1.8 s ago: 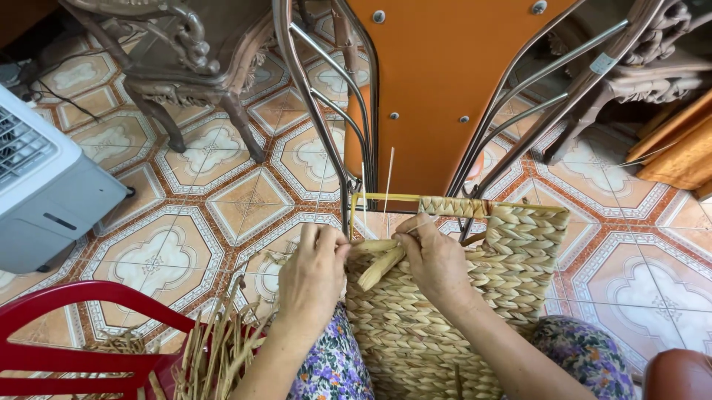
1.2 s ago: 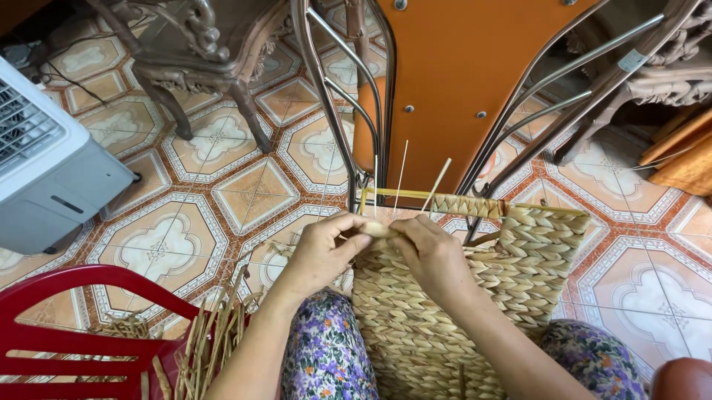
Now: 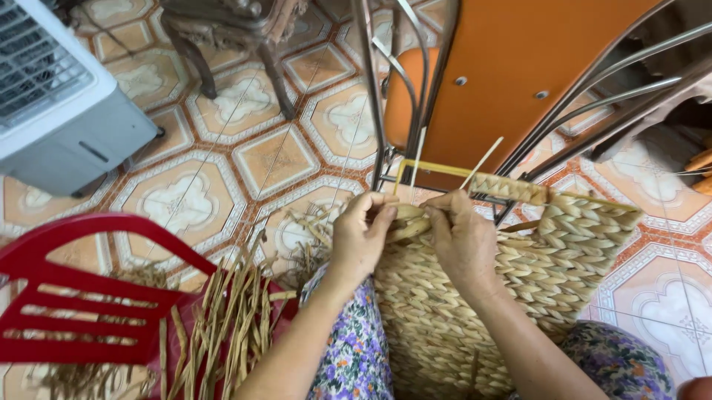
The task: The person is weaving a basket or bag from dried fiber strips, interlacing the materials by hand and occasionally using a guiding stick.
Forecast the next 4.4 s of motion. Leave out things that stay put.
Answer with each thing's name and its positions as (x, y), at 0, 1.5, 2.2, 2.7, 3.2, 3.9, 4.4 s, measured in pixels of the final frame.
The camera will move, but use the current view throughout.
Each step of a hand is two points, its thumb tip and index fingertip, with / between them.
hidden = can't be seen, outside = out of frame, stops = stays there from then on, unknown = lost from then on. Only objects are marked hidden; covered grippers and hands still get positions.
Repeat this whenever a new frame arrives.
woven fiber basket panel: (484, 291) (456, 293) (486, 292) (489, 292) (488, 291) (488, 285) (483, 284)
long dried fiber strip: hidden (201, 339) (348, 278) (323, 206) (431, 221) hidden hidden
thin guiding stick: (481, 164) (439, 210) (486, 178) (486, 178) (468, 235) (486, 164) (491, 165)
left hand: (394, 207)/(392, 203) (182, 375)/(203, 370) (299, 306)/(313, 298) (326, 218)/(342, 200) (424, 222)/(422, 216) (421, 229)/(420, 214) (412, 230)/(417, 209)
right hand: (431, 207)/(435, 207) (428, 216)/(432, 219) (419, 275)/(415, 262) (504, 223)/(497, 210) (452, 237)/(455, 233) (442, 200)/(445, 198) (480, 201)/(472, 205)

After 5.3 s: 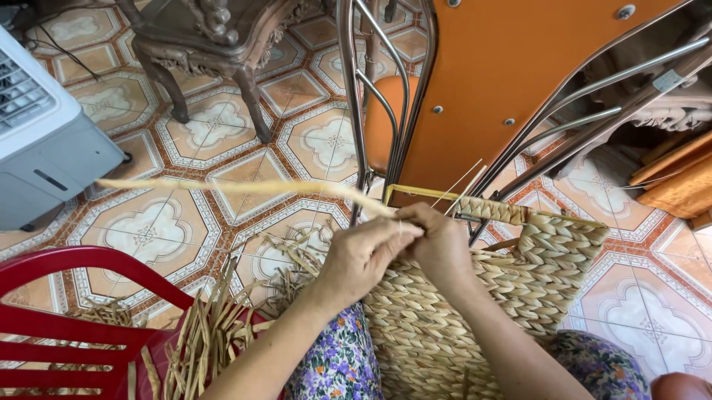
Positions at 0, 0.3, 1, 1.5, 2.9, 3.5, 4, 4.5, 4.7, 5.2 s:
long dried fiber strip: (250, 187) (372, 262) (334, 222) (306, 193) (317, 202) (315, 197) (322, 192) (318, 197) (320, 231) (336, 194)
left hand: (410, 240)/(416, 233) (374, 238)/(362, 236) (376, 242)/(373, 228) (381, 242)/(369, 236) (254, 174)/(280, 181) (333, 291)/(335, 284) (385, 232)/(380, 226) (367, 218)/(369, 221) (378, 213)/(378, 208) (382, 229)/(394, 220)
right hand: (402, 230)/(399, 219) (402, 228)/(401, 222) (384, 251)/(386, 218) (393, 222)/(402, 209) (495, 239)/(484, 225) (375, 225)/(393, 211) (364, 207)/(373, 206) (371, 205)/(378, 202) (369, 210)/(365, 209) (437, 212)/(415, 194)

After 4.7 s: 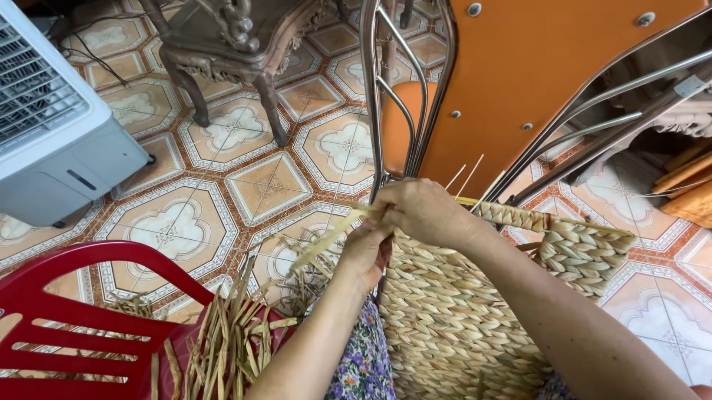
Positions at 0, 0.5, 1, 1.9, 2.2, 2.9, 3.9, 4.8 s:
woven fiber basket panel: (478, 306) (484, 306) (479, 311) (477, 311) (476, 309) (492, 304) (486, 305) (494, 300)
long dried fiber strip: (334, 236) (351, 200) (343, 206) (332, 248) (345, 284) (358, 234) (478, 269) (520, 231)
left hand: (391, 220)/(391, 214) (395, 236)/(407, 227) (402, 221)/(409, 223) (403, 231)/(402, 228) (385, 247)/(389, 255) (414, 222)/(414, 219) (430, 221)/(433, 222) (436, 223)/(434, 219)
right hand: (384, 217)/(379, 216) (451, 222)/(430, 202) (436, 221)/(436, 208) (464, 335)/(458, 320) (450, 340)/(421, 305) (434, 237)/(436, 215) (529, 288)/(493, 278) (490, 219)/(476, 205)

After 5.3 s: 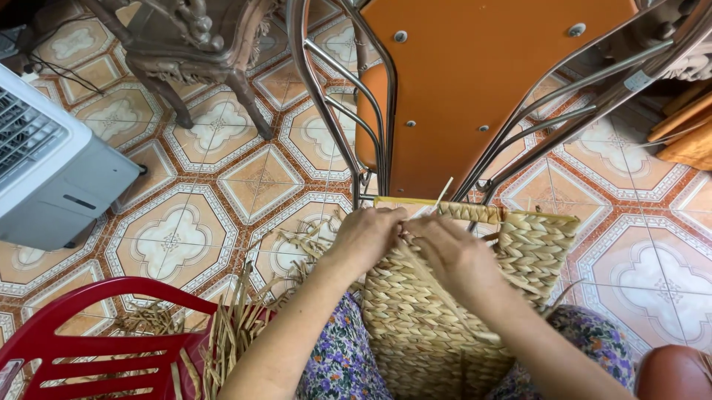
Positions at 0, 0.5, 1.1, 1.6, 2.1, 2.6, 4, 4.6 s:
long dried fiber strip: (439, 291) (433, 286) (441, 243) (484, 235) (467, 228) (449, 241) (490, 287) (489, 281)
thin guiding stick: (443, 193) (443, 193) (443, 193) (463, 205) hidden hidden (409, 276) hidden
left hand: (391, 232)/(402, 223) (394, 225)/(397, 219) (417, 243)/(421, 237) (412, 229)/(412, 224) (420, 233)/(423, 227) (413, 221)/(417, 214) (450, 272)/(433, 241) (438, 231)/(432, 229)
right hand: (413, 244)/(411, 232) (449, 248)/(467, 252) (462, 249)/(463, 246) (445, 221)/(443, 220) (455, 240)/(457, 215) (466, 250)/(484, 251) (437, 187)/(433, 194) (444, 210)/(424, 208)

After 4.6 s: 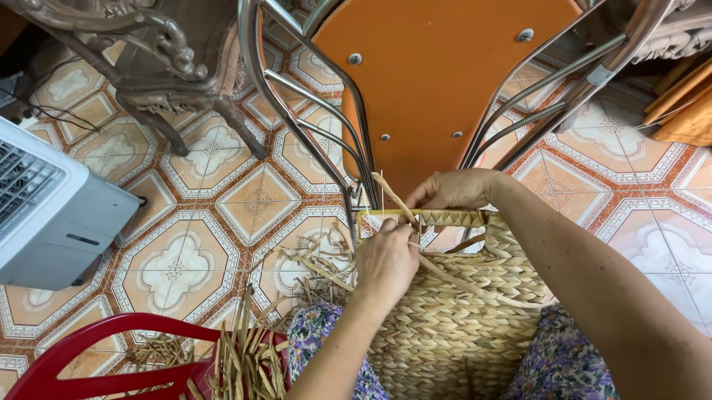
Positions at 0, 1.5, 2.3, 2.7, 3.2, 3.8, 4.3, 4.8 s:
woven fiber basket panel: (447, 306) (450, 312) (450, 317) (451, 314) (454, 316) (452, 317) (446, 317) (442, 322)
long dried fiber strip: (467, 287) (454, 274) (424, 248) (518, 276) (507, 267) (453, 285) (386, 316) (398, 339)
left hand: (414, 242)/(408, 240) (437, 260)/(433, 257) (385, 228)/(394, 224) (419, 253)/(424, 239) (417, 230)/(399, 232) (395, 291)/(401, 290) (348, 311)/(365, 317) (403, 265)/(402, 261)
right hand: (417, 221)/(399, 220) (462, 251)/(461, 244) (439, 248)/(449, 246) (433, 245)/(424, 236) (421, 255)/(414, 248) (439, 267)/(437, 240) (413, 247)/(406, 235) (411, 239)/(409, 232)

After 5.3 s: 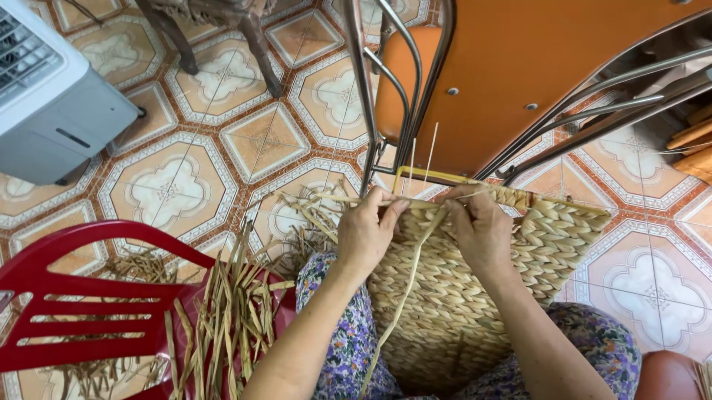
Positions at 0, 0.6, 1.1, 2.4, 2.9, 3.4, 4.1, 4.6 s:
woven fiber basket panel: (473, 283) (436, 281) (436, 280) (478, 271) stops
long dried fiber strip: (403, 300) (403, 300) (403, 300) (403, 300) (403, 300) (433, 215) (378, 165) (372, 243)
dried fiber strip: hidden hidden (203, 302) (362, 183) (367, 172) (383, 172) (361, 153) (370, 170)
left hand: (404, 202)/(392, 202) (188, 314)/(187, 312) (219, 312)/(210, 315) (445, 209)/(444, 194) (444, 204)/(435, 198) (414, 219)/(425, 186) (428, 196)/(419, 180) (432, 215)/(439, 200)
right hand: (451, 201)/(452, 194) (504, 245)/(500, 244) (499, 243)/(497, 243) (464, 205)/(467, 197) (454, 224)/(460, 217) (453, 178)/(456, 174) (435, 188)/(440, 184) (432, 187)/(428, 179)

